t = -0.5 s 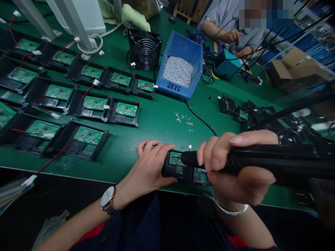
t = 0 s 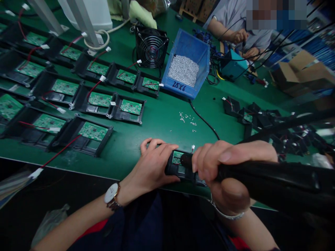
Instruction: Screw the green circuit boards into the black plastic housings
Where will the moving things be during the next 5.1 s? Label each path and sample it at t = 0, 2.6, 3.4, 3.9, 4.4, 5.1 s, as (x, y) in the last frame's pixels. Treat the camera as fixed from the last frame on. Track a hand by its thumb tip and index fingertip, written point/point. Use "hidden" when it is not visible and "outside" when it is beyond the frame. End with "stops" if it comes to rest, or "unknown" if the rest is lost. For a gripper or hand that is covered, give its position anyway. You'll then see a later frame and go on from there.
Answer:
black electric screwdriver: (256, 178) (270, 152) (248, 118) (301, 126) outside outside
black housing with green circuit board: (180, 164) hidden (267, 180) stops
black housing with green circuit board: (91, 136) (91, 136) (182, 169) (188, 174) stops
black housing with green circuit board: (46, 128) (46, 128) (153, 166) (164, 174) (172, 169) (172, 169)
black housing with green circuit board: (8, 112) outside (121, 147) (127, 146) stops
left hand: (178, 177)/(177, 150) (23, 118)/(26, 121) (148, 169)/(137, 148) (173, 166)/(169, 147) (184, 151)/(183, 150) (193, 155)/(191, 156)
right hand: (230, 194)/(226, 162) (279, 140)/(277, 135) (233, 117)/(229, 103) (294, 133)/(261, 106) unknown

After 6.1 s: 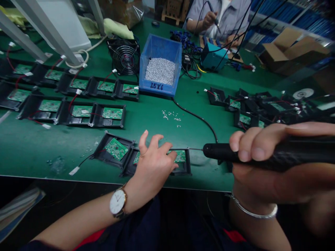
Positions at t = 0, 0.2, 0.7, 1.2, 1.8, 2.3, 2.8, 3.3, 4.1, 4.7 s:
black electric screwdriver: (275, 153) (267, 152) (262, 152) (257, 154) (253, 159) (233, 104) (271, 109) (276, 128) (241, 149) (233, 161)
left hand: (178, 163)/(174, 158) (176, 158)/(175, 159) (177, 158)/(175, 159) (176, 157)/(174, 159) (175, 157)/(173, 161) (172, 156)/(177, 149) (174, 148)/(170, 138) (170, 138)/(171, 141) (172, 162)/(170, 151) (170, 155)/(171, 154)
right hand: outside/(296, 133) (293, 168)/(264, 133) (293, 167)/(262, 134) (275, 171)/(250, 137) (228, 168)/(228, 142) (217, 99)/(220, 95) (267, 103)/(253, 91) unknown

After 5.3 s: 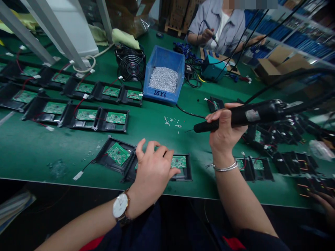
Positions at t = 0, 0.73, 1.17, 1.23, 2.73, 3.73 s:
black electric screwdriver: (238, 117) (276, 153) (284, 166) (285, 167) (286, 151) (259, 131)
black housing with green circuit board: (180, 167) (178, 167) (178, 167) (179, 167) (202, 158) (202, 158)
black housing with green circuit board: hidden hidden hidden hidden (145, 173) (165, 171)
left hand: (177, 169)/(173, 155) (174, 149)/(174, 151) (185, 166)/(183, 157) (188, 174)/(183, 149) (145, 187)/(150, 146) (176, 159)/(169, 144)

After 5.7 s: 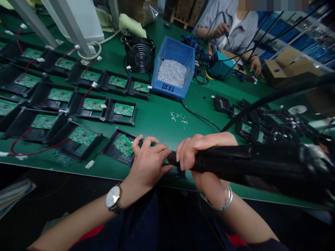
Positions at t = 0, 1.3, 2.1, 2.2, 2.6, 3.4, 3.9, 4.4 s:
black electric screwdriver: (246, 166) (274, 131) (274, 142) (271, 142) (259, 149) (266, 118) (241, 102) (284, 132)
left hand: (168, 158)/(169, 159) (173, 144)/(173, 146) (181, 156)/(179, 149) (185, 178)/(180, 141) (170, 168)/(172, 157) (172, 165)/(176, 157) (180, 179)/(180, 171) (178, 145)/(176, 136)

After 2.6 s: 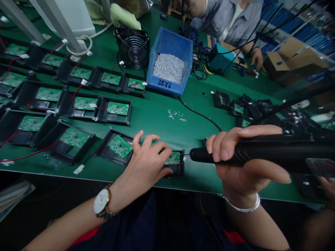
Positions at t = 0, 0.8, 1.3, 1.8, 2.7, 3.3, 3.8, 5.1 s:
black electric screwdriver: (264, 153) (274, 116) (243, 98) (299, 135) (281, 176) (267, 174) (263, 187) hidden
black housing with green circuit board: (172, 162) (174, 163) (173, 165) (173, 165) (175, 165) (175, 165) (174, 165) (244, 152)
left hand: (168, 168)/(170, 157) (170, 165)/(174, 157) (178, 180)/(178, 172) (176, 145)/(174, 135) (184, 181)/(180, 151) (171, 179)/(176, 154) (171, 177)/(175, 154) (77, 146)/(93, 124)
right hand: (286, 181)/(247, 136) (302, 109)/(282, 95) (229, 94)/(229, 89) unknown

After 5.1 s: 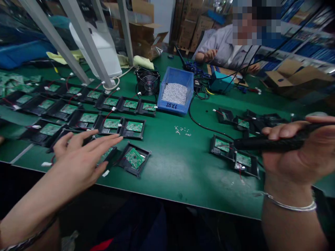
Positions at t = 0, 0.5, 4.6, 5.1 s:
black housing with green circuit board: (133, 160) (142, 164) (188, 168) (189, 168)
left hand: (106, 155)/(119, 139) (132, 169)/(148, 151) (184, 172)/(185, 166) (184, 168)/(184, 164)

